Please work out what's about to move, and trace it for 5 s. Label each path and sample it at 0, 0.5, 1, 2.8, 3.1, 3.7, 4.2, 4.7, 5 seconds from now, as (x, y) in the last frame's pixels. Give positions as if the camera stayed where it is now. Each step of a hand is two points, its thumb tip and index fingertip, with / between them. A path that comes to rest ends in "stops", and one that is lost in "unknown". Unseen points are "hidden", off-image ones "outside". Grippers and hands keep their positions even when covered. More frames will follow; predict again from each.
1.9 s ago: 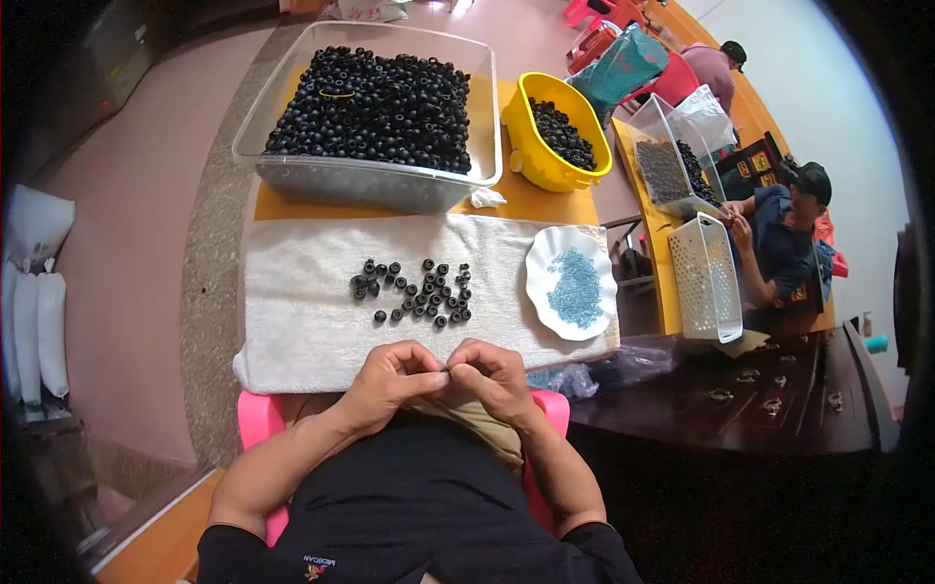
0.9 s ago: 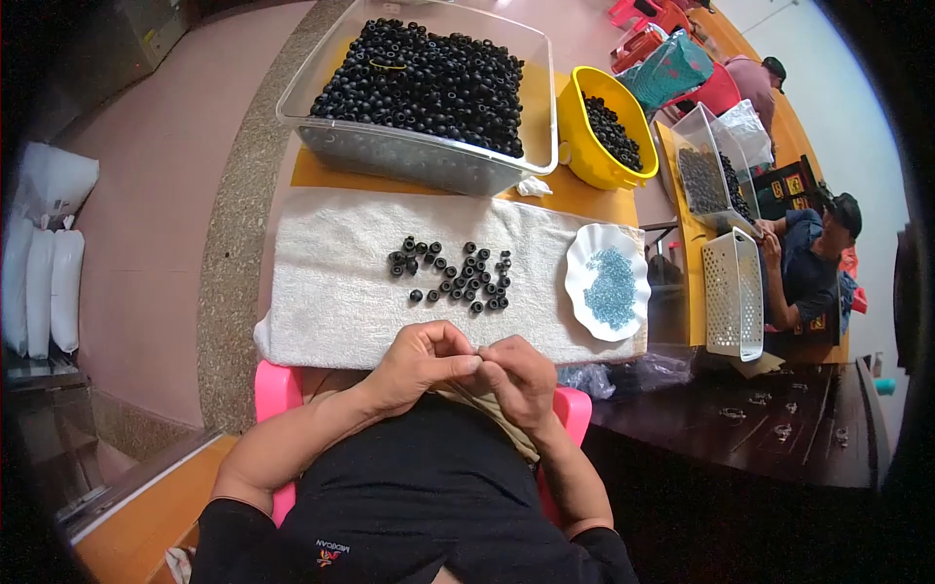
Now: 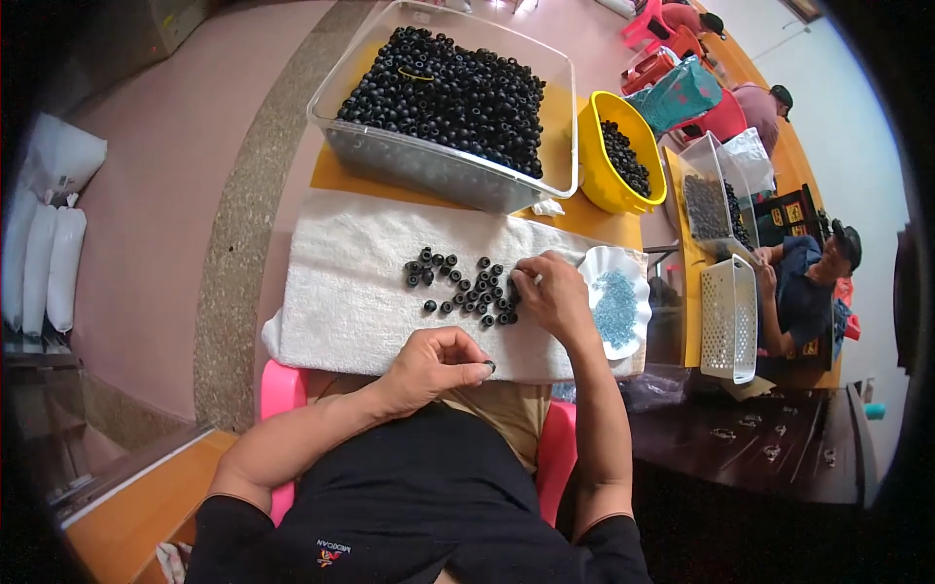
small black plug: hidden hidden (533, 293) (500, 357) (496, 361) hidden hidden hidden hidden
right hand: (519, 275)/(522, 270) (534, 277)/(533, 269) (540, 287)/(540, 280) (505, 359)/(503, 350) (503, 362)/(499, 354) (496, 366)/(494, 361) (484, 373)/(492, 345) (484, 368)/(495, 344) (489, 367)/(501, 341)

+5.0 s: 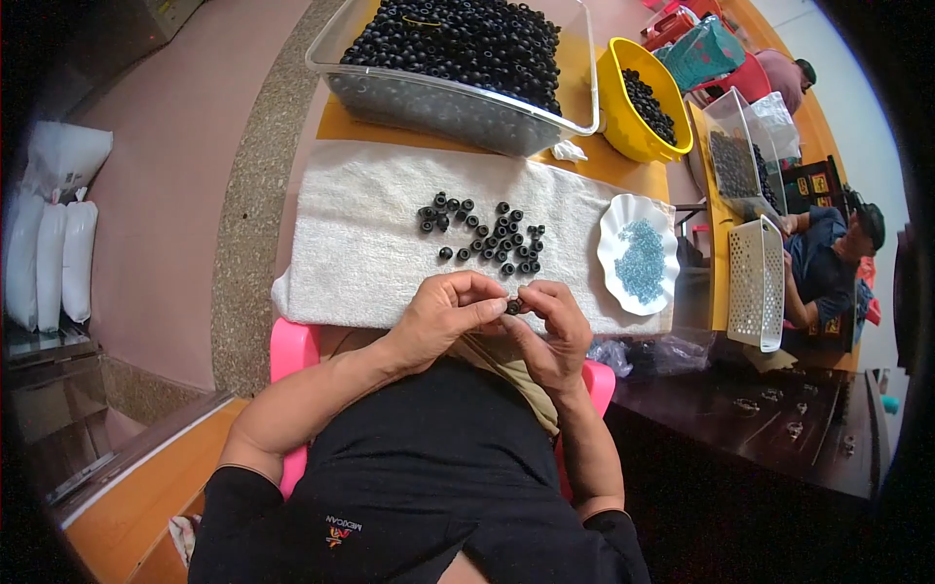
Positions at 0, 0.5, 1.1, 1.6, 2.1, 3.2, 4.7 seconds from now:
black round bead: (516, 215) (516, 215) (516, 215) (516, 215) (516, 215) (514, 216) (507, 314)
left hand: (499, 306)/(505, 299) (502, 315)/(509, 317) (499, 316)/(505, 316) (501, 320)/(504, 322) (503, 326)/(509, 321) (506, 330)/(514, 324) (497, 316)/(500, 307)
right hand: (509, 320)/(521, 291) (508, 320)/(517, 295) (503, 322)/(511, 299) (504, 323)/(524, 294) (641, 206)/(649, 191) (525, 226)/(521, 213) (517, 324)/(516, 315)

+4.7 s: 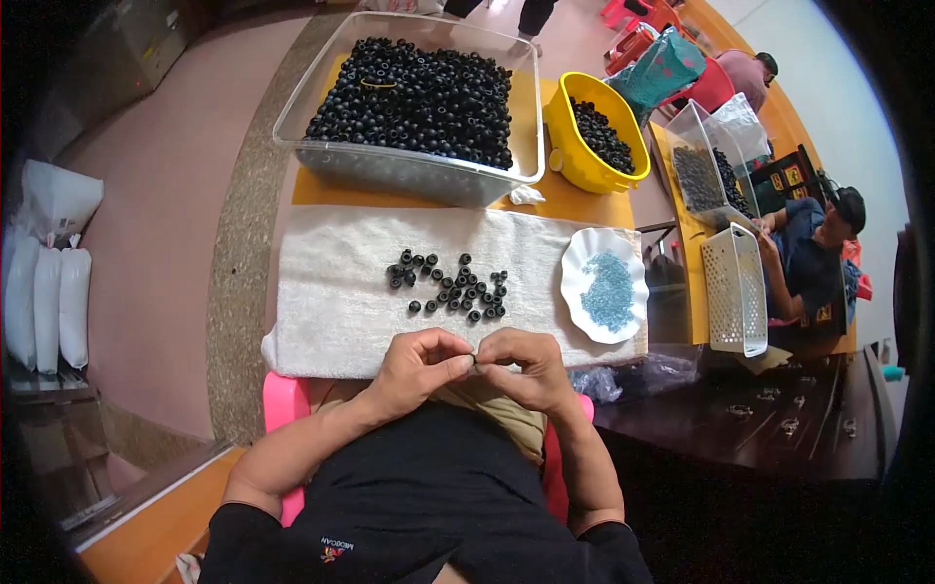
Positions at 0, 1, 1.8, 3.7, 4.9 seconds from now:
right hand: (486, 366)/(485, 358) (502, 355)/(504, 350) (595, 308)/(597, 300) (598, 283)/(599, 272) (593, 279)/(592, 266)

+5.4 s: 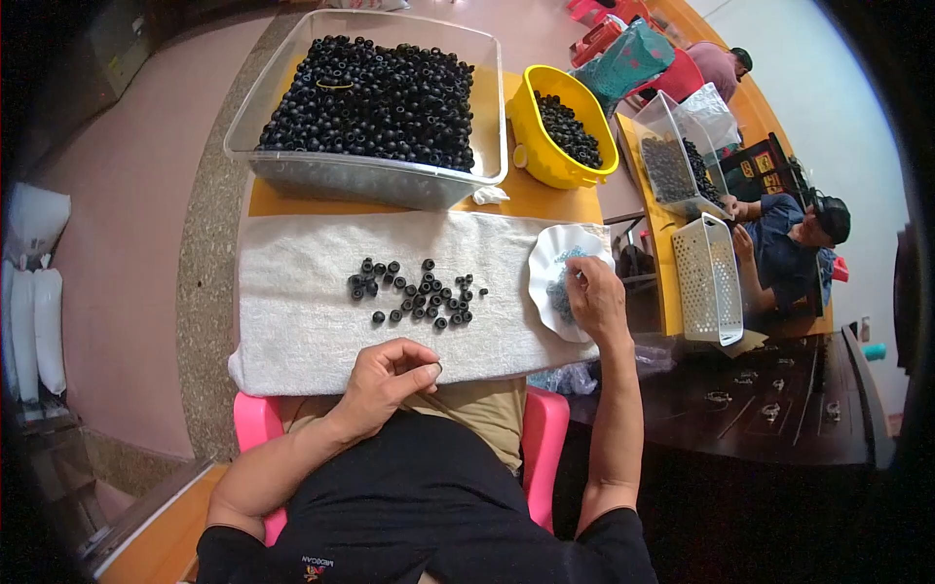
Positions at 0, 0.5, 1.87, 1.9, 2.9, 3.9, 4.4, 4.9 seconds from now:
right hand: (573, 276)/(571, 263) (568, 268)/(564, 258) (451, 367)/(448, 366) (451, 366)/(448, 365) (442, 372)/(443, 356) (496, 299)/(496, 287) stops

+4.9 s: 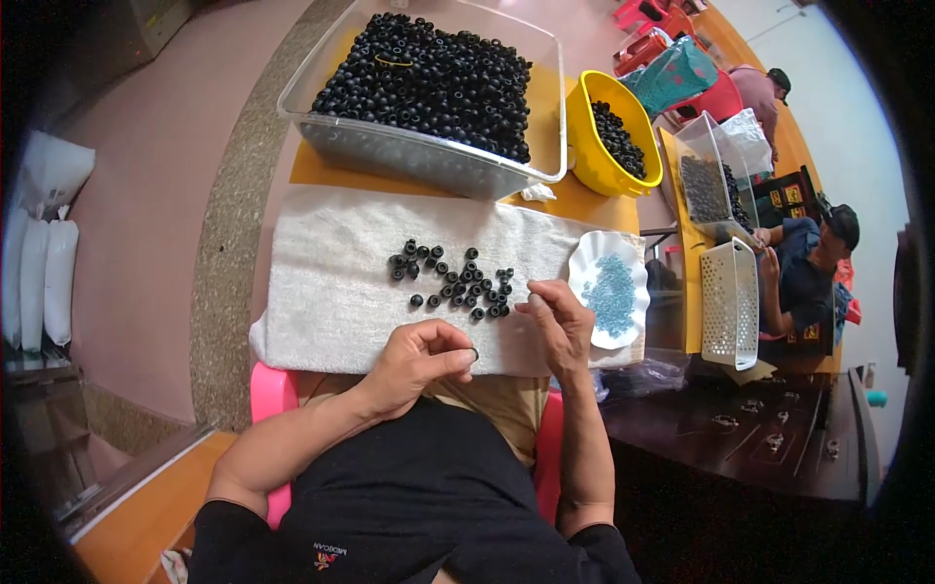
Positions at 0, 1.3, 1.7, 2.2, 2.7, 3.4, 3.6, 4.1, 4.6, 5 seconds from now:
small black plug: (532, 296) (524, 318) (510, 334) (484, 355) hidden hidden hidden hidden hidden hidden
right hand: (534, 298)/(529, 287) (531, 316)/(522, 310) (516, 331)/(514, 323) (490, 352)/(498, 342) (488, 355)/(488, 350) (483, 352)/(484, 341) (486, 351)/(487, 342) (475, 359)/(492, 339) (475, 358)/(495, 337) (473, 358)/(495, 331)

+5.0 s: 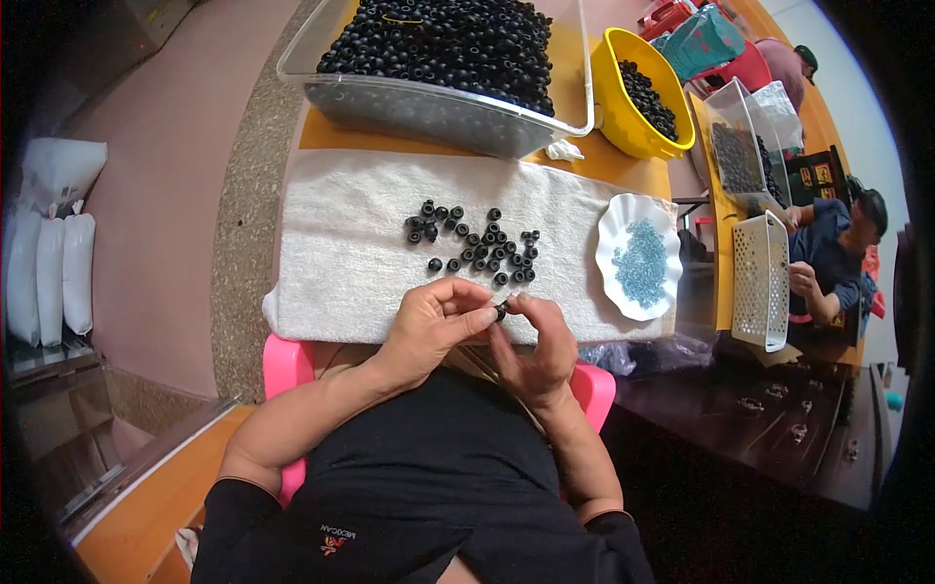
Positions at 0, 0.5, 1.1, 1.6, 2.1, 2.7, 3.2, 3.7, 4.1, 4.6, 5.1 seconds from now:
black round bead: (494, 215) (494, 215) (494, 215) (494, 215) (494, 215) (494, 215) (494, 216) (496, 294) (495, 314) stops
left hand: (488, 313)/(490, 299) (487, 319)/(478, 309) (491, 325)/(478, 315) (489, 321)/(490, 313) (487, 320)/(489, 313) (488, 317)/(494, 312) (490, 318)/(494, 312) (478, 299)/(484, 294) (486, 313)/(489, 307) (477, 304)/(477, 305) (479, 307)/(484, 308)
right hand: (496, 326)/(518, 297) (496, 325)/(516, 299) (499, 332)/(506, 306) (665, 179)/(670, 165) (608, 195)/(611, 183) (544, 243)/(537, 233) (515, 226)/(504, 208) (503, 308)/(501, 283) (490, 338)/(486, 311) (480, 325)/(497, 309) (484, 324)/(499, 310)

